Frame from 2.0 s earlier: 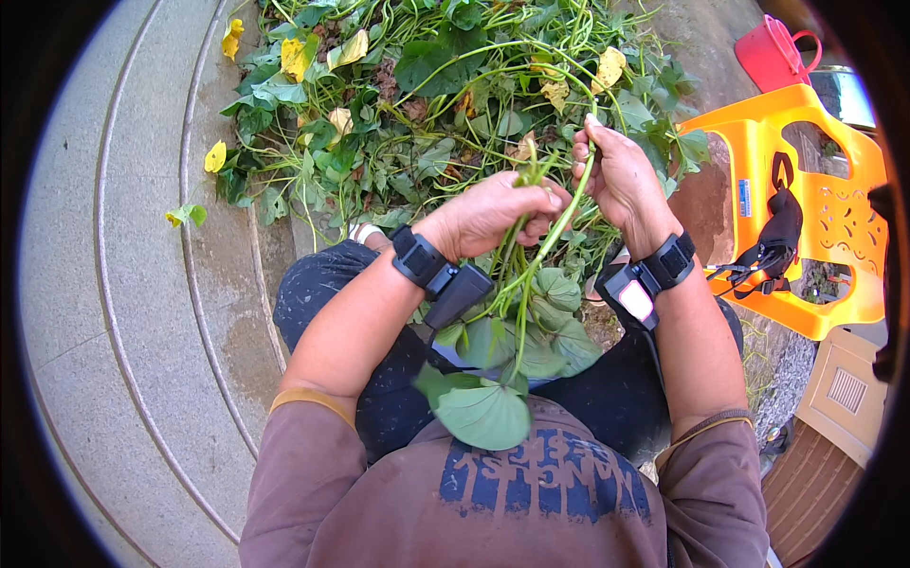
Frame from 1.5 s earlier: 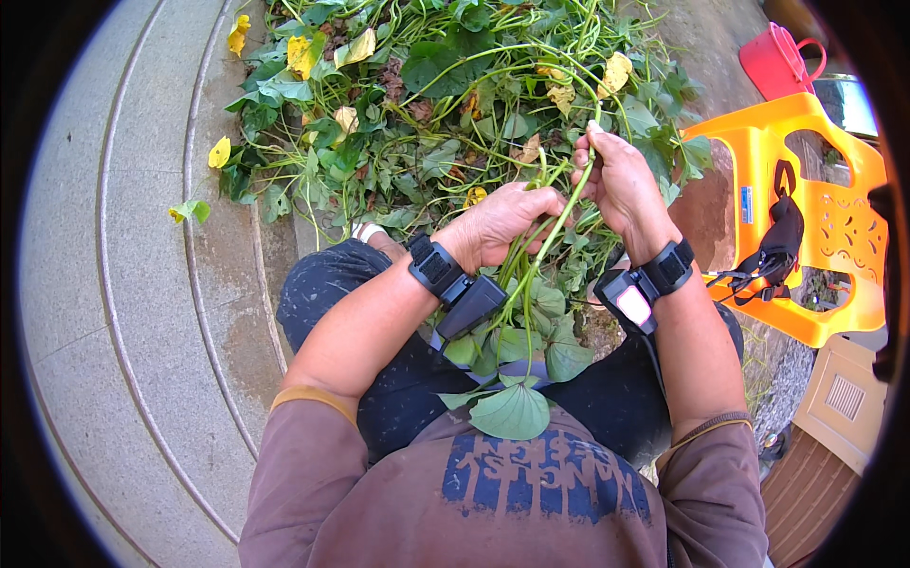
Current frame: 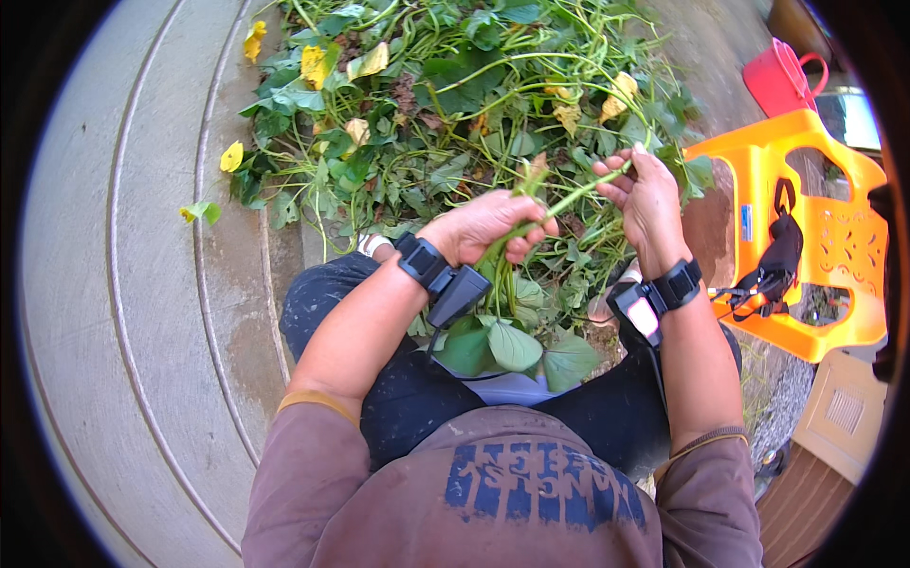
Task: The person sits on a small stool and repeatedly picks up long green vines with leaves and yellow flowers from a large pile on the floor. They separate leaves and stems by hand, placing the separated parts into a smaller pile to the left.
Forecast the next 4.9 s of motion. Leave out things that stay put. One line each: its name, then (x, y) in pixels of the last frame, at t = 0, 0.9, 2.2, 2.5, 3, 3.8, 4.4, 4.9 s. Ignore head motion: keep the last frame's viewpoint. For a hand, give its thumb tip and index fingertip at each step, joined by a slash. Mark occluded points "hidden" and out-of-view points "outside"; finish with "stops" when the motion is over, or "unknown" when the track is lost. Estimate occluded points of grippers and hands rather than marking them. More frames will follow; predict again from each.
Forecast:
bunch of leafy green stalks: (505, 291) (172, 441) (343, 437) (343, 437) hidden hidden hidden hidden
long green vine: (604, 82) (635, 35) hidden hidden hidden (718, 361) (701, 315) (754, 413)
left hand: (542, 215)/(549, 231) (125, 366)/(133, 370) (259, 330)/(252, 318) (293, 267)/(290, 240) (511, 250)/(518, 233) (477, 316)/(481, 313) (420, 328)/(422, 324) (459, 307)/(459, 303)
right hand: (641, 144)/(623, 153) (677, 138)/(661, 151) unknown

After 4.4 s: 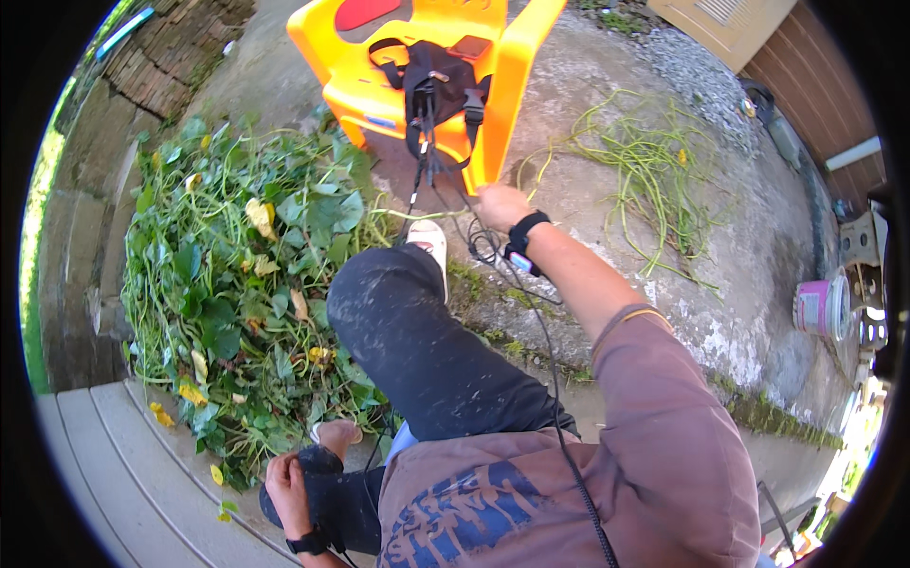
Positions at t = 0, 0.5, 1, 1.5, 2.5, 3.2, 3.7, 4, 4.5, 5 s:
long green vine: (434, 214) (518, 194) (588, 118) (811, 59) (571, 223) hidden hidden hidden hidden hidden
dry brown branched vine: hidden hidden hidden hidden hidden hidden hidden hidden (282, 398) (218, 409)
left hand: (292, 464)/(294, 461) (294, 437)/(296, 434) (300, 435)/(301, 433) (307, 431)/(308, 429) (291, 431)/(290, 431) (336, 338)/(340, 336) (348, 281)/(321, 290) (323, 302)/(316, 310) (221, 428)/(224, 427) (175, 475)/(180, 468)
right hand: (483, 206)/(484, 200) (605, 173)/(601, 185) (729, 130)/(715, 132) (813, 134)/(791, 128) (242, 451)/(278, 464) (250, 196)/(253, 209) (268, 195)/(274, 202) (268, 208)/(270, 214) (256, 225)/(262, 233) (233, 313)/(242, 303)

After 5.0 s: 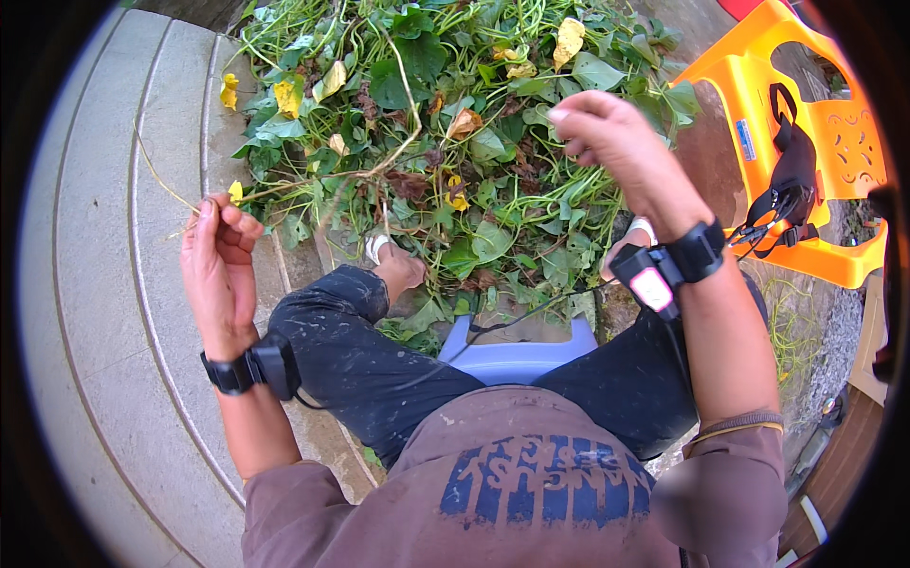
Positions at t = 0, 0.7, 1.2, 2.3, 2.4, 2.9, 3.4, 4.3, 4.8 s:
dry brown branched vine: (367, 173) (451, 138) (772, 193) hidden hidden hidden hidden hidden hidden
small sprig with narrow green leaves: hidden hidden hidden hidden hidden hidden hidden (506, 249) (522, 193)
left hand: (203, 209)/(223, 203) (311, 154)/(340, 117) (449, 235)/(461, 226) (485, 268)/(493, 256) (489, 267)/(497, 258) (460, 256)/(468, 246) (449, 218)/(454, 216) (506, 250)/(496, 250) (381, 211)/(372, 168)
right hand: (555, 119)/(554, 114) (457, 100)/(454, 121) (850, 139)/(817, 132) unknown

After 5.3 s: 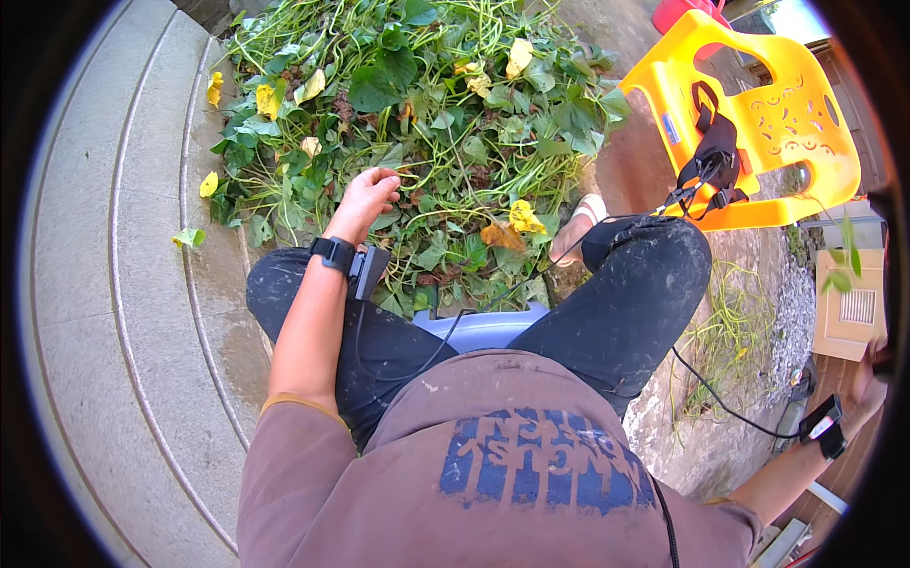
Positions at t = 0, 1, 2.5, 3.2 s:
thin dry stem: hidden (458, 169) (845, 235) hidden
left hand: (397, 177)/(398, 176) (463, 192)/(436, 186) (376, 169)/(386, 167) (468, 190)/(468, 191)

